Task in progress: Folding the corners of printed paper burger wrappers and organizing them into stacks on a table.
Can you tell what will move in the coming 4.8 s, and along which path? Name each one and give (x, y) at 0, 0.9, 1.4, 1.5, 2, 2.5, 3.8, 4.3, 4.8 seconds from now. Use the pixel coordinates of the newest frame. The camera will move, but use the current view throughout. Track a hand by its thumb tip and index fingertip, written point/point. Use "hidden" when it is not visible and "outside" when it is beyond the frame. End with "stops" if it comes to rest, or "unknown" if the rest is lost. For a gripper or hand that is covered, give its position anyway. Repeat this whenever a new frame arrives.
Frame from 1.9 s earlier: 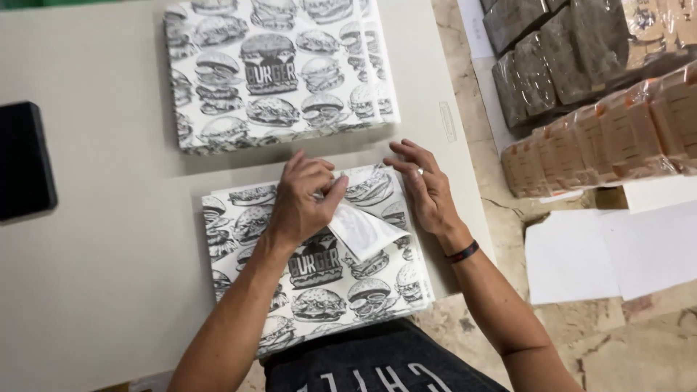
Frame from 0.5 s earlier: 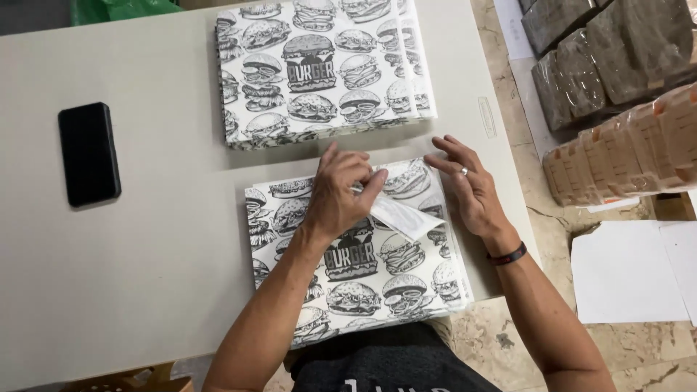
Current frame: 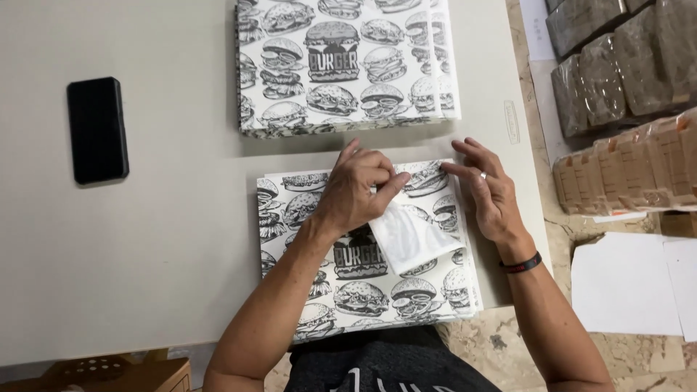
left hand: (406, 179)/(386, 195) (414, 185)/(393, 169) (406, 178)/(378, 194) (413, 179)/(391, 184) (405, 173)/(379, 192) (407, 173)/(380, 193) (401, 163)/(387, 175) (404, 173)/(379, 191) (411, 166)/(387, 200)
right hand: (475, 173)/(442, 163) (482, 174)/(452, 163) (469, 182)/(438, 167) (481, 179)/(451, 159) (460, 186)/(434, 174) (464, 179)/(440, 170) (479, 175)/(447, 167) (471, 184)/(440, 166) (471, 176)/(442, 167)

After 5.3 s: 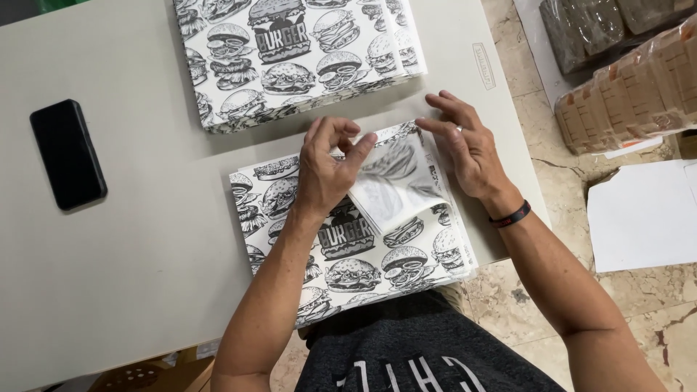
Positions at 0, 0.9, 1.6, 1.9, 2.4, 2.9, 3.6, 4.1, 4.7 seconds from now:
left hand: (368, 138)/(354, 164) (374, 137)/(357, 169) (373, 138)/(356, 166) (372, 140)/(355, 168) (375, 140)/(355, 169) (367, 135)/(356, 164) (374, 141)/(355, 169) (369, 138)/(352, 147) (373, 140)/(352, 167)
right hand: (450, 128)/(417, 119) (438, 134)/(409, 131) (436, 136)/(408, 134) (450, 131)/(414, 122) (436, 138)/(408, 136) (443, 133)/(414, 128) (439, 136)/(412, 132) (449, 131)/(417, 123) (440, 141)/(409, 130)

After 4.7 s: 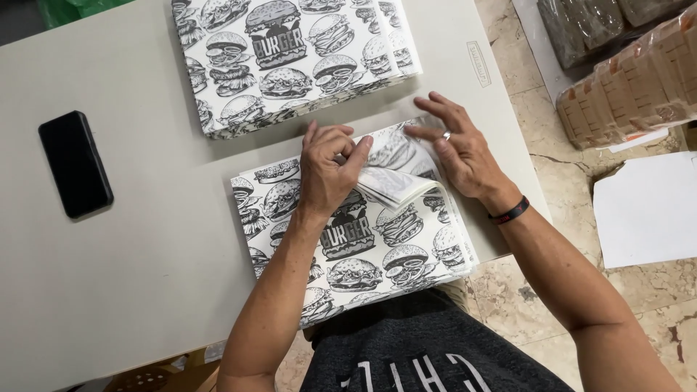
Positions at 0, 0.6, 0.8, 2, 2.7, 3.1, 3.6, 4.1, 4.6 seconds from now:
left hand: (370, 140)/(350, 168) (372, 140)/(355, 166) (371, 140)/(355, 166) (359, 131)/(354, 166) (365, 134)/(355, 164) (367, 138)/(352, 165) (370, 140)/(355, 167) (366, 133)/(354, 162) (371, 137)/(352, 161)
right hand: (435, 139)/(405, 129) (429, 139)/(403, 137) (431, 139)/(404, 135) (440, 128)/(413, 125) (439, 128)/(408, 130) (443, 131)/(409, 125) (432, 135)/(404, 134) (436, 129)/(407, 129) (448, 126)/(416, 120)

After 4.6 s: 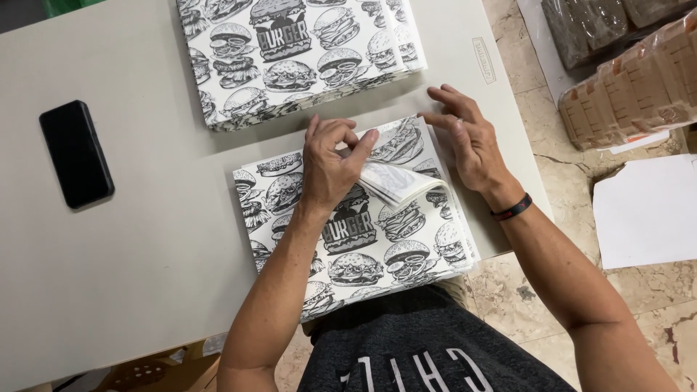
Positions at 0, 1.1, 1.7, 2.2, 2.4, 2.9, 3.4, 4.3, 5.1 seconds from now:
left hand: (375, 133)/(356, 156) (377, 134)/(357, 160) (373, 130)/(357, 164) (375, 132)/(360, 143) (376, 136)/(362, 164) (379, 137)/(361, 155) (378, 140)/(359, 162) stops
right hand: (453, 122)/(420, 116) (435, 132)/(407, 132) (436, 128)/(410, 125) (449, 120)/(416, 114) (436, 126)/(412, 119) (450, 116)/(416, 110) (428, 132)/(402, 129) (434, 129)/(405, 119) (436, 126)/(404, 121)

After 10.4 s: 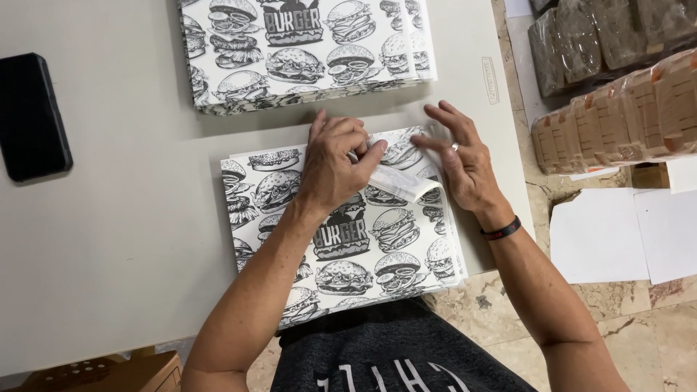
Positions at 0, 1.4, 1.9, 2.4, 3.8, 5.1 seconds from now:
left hand: (381, 146)/(359, 164) (383, 146)/(361, 165) (370, 125)/(369, 160) (385, 145)/(366, 166) (381, 149)/(380, 140) (377, 160)/(368, 174)
right hand: (445, 148)/(412, 138) (448, 145)/(412, 138) (462, 136)/(424, 129) (438, 147)/(409, 144) (435, 131)/(425, 125) (417, 146)/(429, 144)

